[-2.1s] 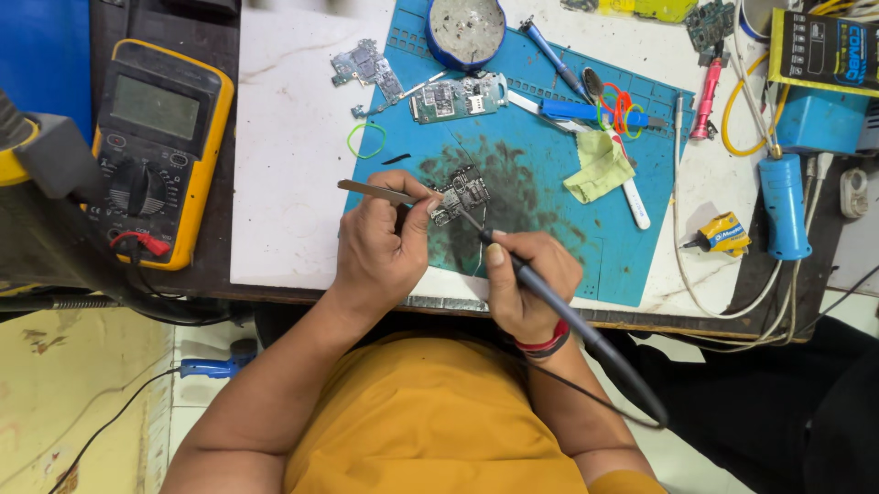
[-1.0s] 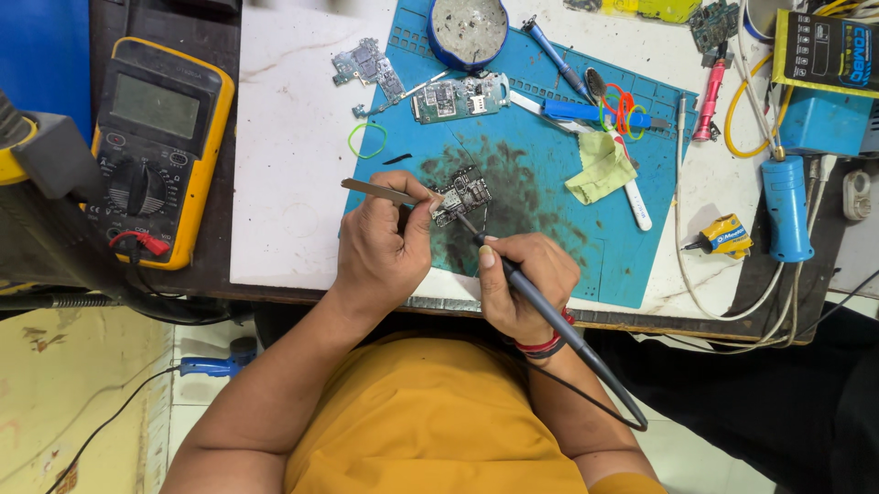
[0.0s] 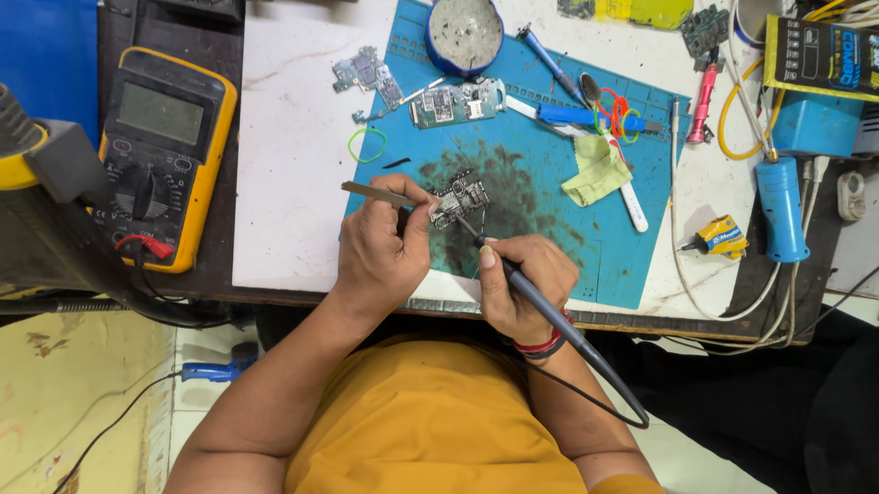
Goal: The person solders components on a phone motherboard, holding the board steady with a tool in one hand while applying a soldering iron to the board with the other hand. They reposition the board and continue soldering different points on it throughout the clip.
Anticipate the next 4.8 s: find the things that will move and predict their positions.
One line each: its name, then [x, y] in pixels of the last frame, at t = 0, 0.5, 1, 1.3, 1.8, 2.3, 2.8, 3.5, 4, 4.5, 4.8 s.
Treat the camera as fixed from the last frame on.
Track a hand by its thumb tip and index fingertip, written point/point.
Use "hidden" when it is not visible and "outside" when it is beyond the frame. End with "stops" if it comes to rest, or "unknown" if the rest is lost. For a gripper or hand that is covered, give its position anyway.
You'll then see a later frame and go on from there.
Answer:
soldering iron: [538, 302] [534, 316] [542, 326] [546, 320] [539, 328] [530, 324] [525, 322] [529, 311] [549, 303] [547, 297] [547, 296]
metal tweezers: [391, 196] [395, 214] [404, 219] [397, 217] [381, 206] [372, 203] [365, 200] [377, 194] [390, 189] [396, 185] [399, 183]
small dark phone motherboard: [459, 199] [461, 215] [470, 221] [466, 218] [453, 202] [446, 199] [440, 198] [449, 194] [464, 187] stops
left hand: [430, 201]/[416, 193] [435, 218]/[419, 211] [443, 222]/[430, 215] [441, 222]/[426, 215] [428, 209]/[409, 200] [420, 209]/[401, 200] [413, 206]/[394, 197] [422, 200]/[404, 192] [439, 192]/[421, 183] [439, 189]/[421, 180] [440, 187]/[426, 178]
right hand: [487, 244]/[495, 249] [484, 262]/[493, 263] [495, 269]/[504, 272] [505, 270]/[519, 265] [484, 269]/[494, 268] [475, 265]/[485, 264] [469, 261]/[479, 260] [474, 254]/[486, 253] [496, 247]/[506, 247] [493, 242]/[504, 243] [493, 240]/[504, 241]

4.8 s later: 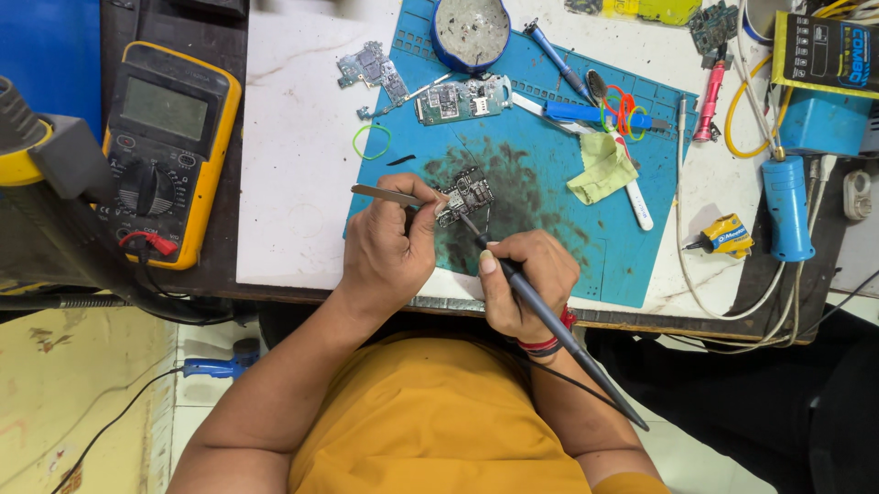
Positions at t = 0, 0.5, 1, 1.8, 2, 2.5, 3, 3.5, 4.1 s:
soldering iron: [538, 305] [541, 301] [545, 295] [545, 293] [544, 293] [543, 291] [540, 289] [533, 284] [526, 280]
metal tweezers: [398, 198] [401, 194] [407, 190] [409, 190] [407, 190] [398, 182] [391, 176] [377, 162] [354, 147]
small dark phone motherboard: [463, 196] [466, 193] [470, 190] [471, 191] [470, 190] [464, 183] [460, 175] [450, 163] [435, 150]
left hand: [438, 201]/[424, 193] [441, 198]/[427, 190] [446, 194]/[430, 186] [448, 194]/[433, 186] [445, 194]/[430, 186] [438, 188]/[425, 179] [433, 180]/[416, 171] [423, 168]/[405, 157] [405, 156]/[384, 144]
right hand: [488, 251]/[498, 252] [490, 248]/[500, 249] [495, 244]/[505, 245] [497, 241]/[503, 244] [495, 241]/[504, 244] [492, 236]/[501, 239] [489, 233]/[497, 235] [480, 222]/[491, 225] [467, 219]/[476, 222]

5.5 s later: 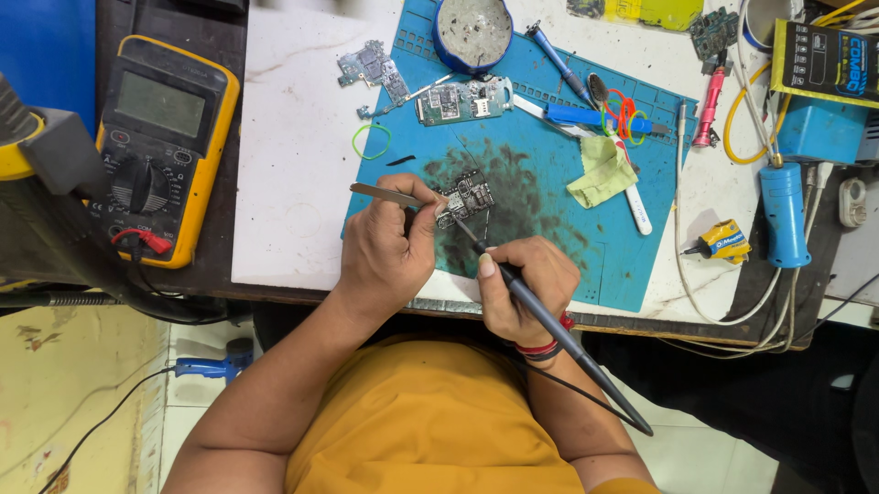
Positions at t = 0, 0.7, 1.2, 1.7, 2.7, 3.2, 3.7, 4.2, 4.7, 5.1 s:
soldering iron: [537, 307] [515, 278] [563, 281] [575, 285] [566, 288] [565, 288] stops
metal tweezers: [397, 198] [392, 196] [394, 199] [417, 195] [413, 198] stops
left hand: [439, 203]/[423, 195] [442, 203]/[425, 190] [445, 206]/[426, 195] [456, 200]/[444, 192] [451, 202]/[438, 192] stops
right hand: [485, 253]/[494, 257] [497, 220]/[502, 201] [523, 234]/[529, 213] [523, 241]/[532, 236] [514, 242]/[521, 238] stops

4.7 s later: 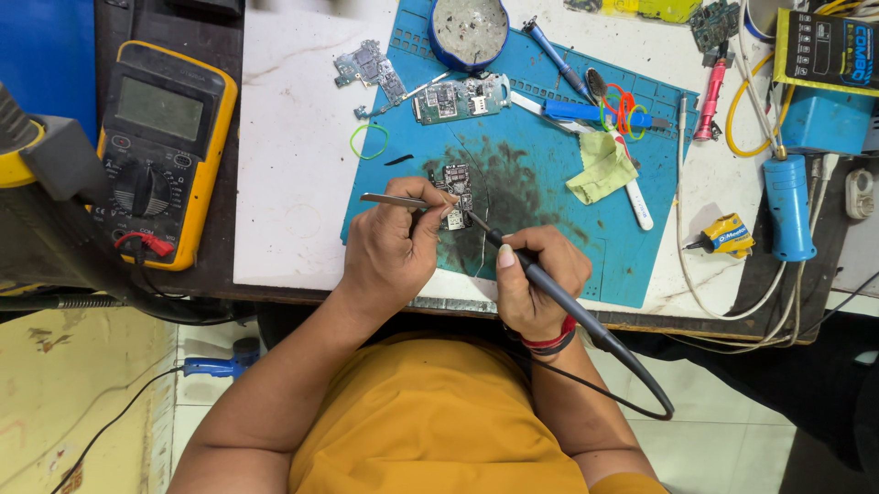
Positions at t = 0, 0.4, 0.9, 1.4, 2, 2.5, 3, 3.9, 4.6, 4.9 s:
soldering iron: [555, 291] [552, 288] [552, 288] [499, 261] [473, 249] [527, 259] [565, 270] [536, 279] [502, 280] [509, 273]
metal tweezers: [408, 202] [407, 201] [406, 200] [357, 203] [330, 191] [369, 182] [384, 180] [385, 182] [387, 185] [390, 190]
left hand: [445, 205]/[433, 195] [445, 204]/[432, 196] [445, 205]/[431, 195] [406, 199]/[387, 183] [380, 187]/[356, 174] [418, 184]/[401, 173] [425, 183]/[412, 178] [427, 186]/[412, 180] [429, 193]/[412, 184] [432, 197]/[417, 189]
right hand: [506, 245]/[513, 242] [505, 241]/[511, 238] [503, 241]/[511, 238] [483, 249]/[482, 199] [451, 239]/[451, 185] [500, 225]/[543, 192] [496, 223]/[501, 228] [480, 232]/[486, 230] [481, 228]/[489, 208] [472, 238]/[512, 191]

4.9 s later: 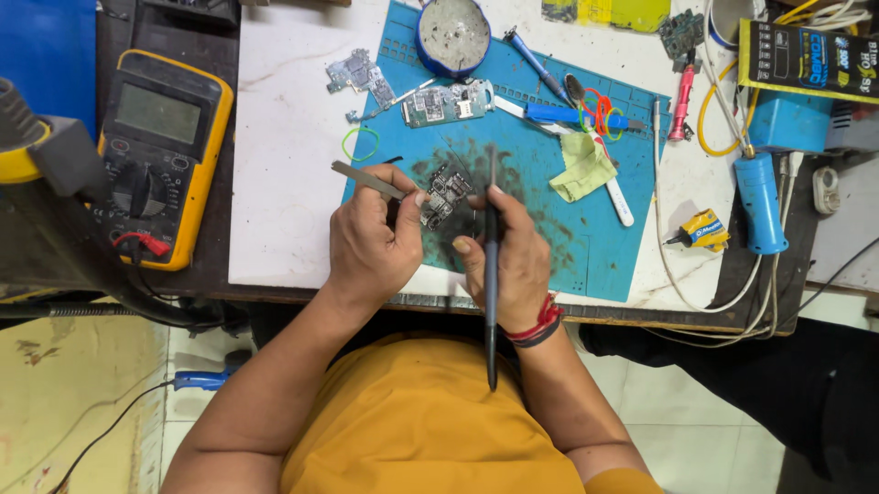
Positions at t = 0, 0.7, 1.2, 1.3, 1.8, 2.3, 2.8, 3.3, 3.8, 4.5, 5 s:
soldering iron: [492, 263] [517, 298] stops
right hand: [457, 231]/[493, 187] [473, 248]/[484, 243] [465, 248]/[473, 247] stops

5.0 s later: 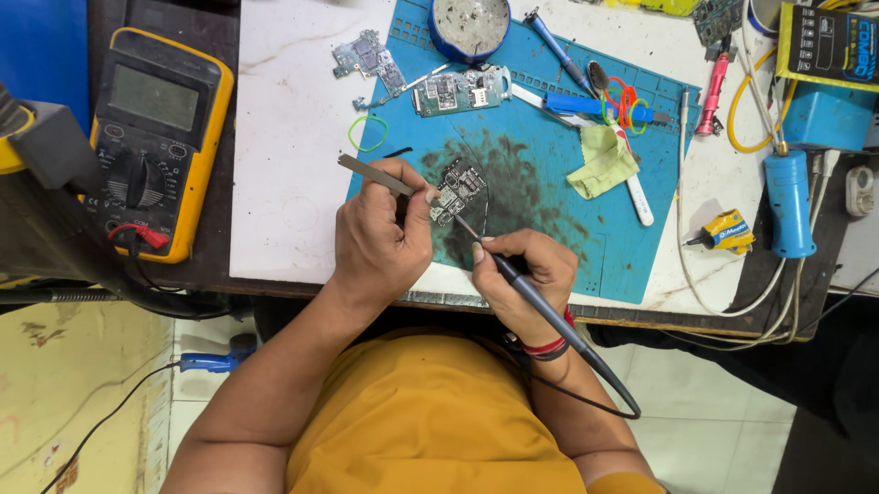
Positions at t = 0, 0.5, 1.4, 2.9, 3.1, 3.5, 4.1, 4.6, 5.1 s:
right hand: [480, 247]/[488, 243] [482, 247]/[491, 246] [475, 247]/[484, 244] [481, 238]/[492, 237] [484, 237]/[493, 235] [485, 236]/[494, 235] [483, 236]/[491, 234] [488, 234]/[508, 225] [482, 239]/[496, 237]

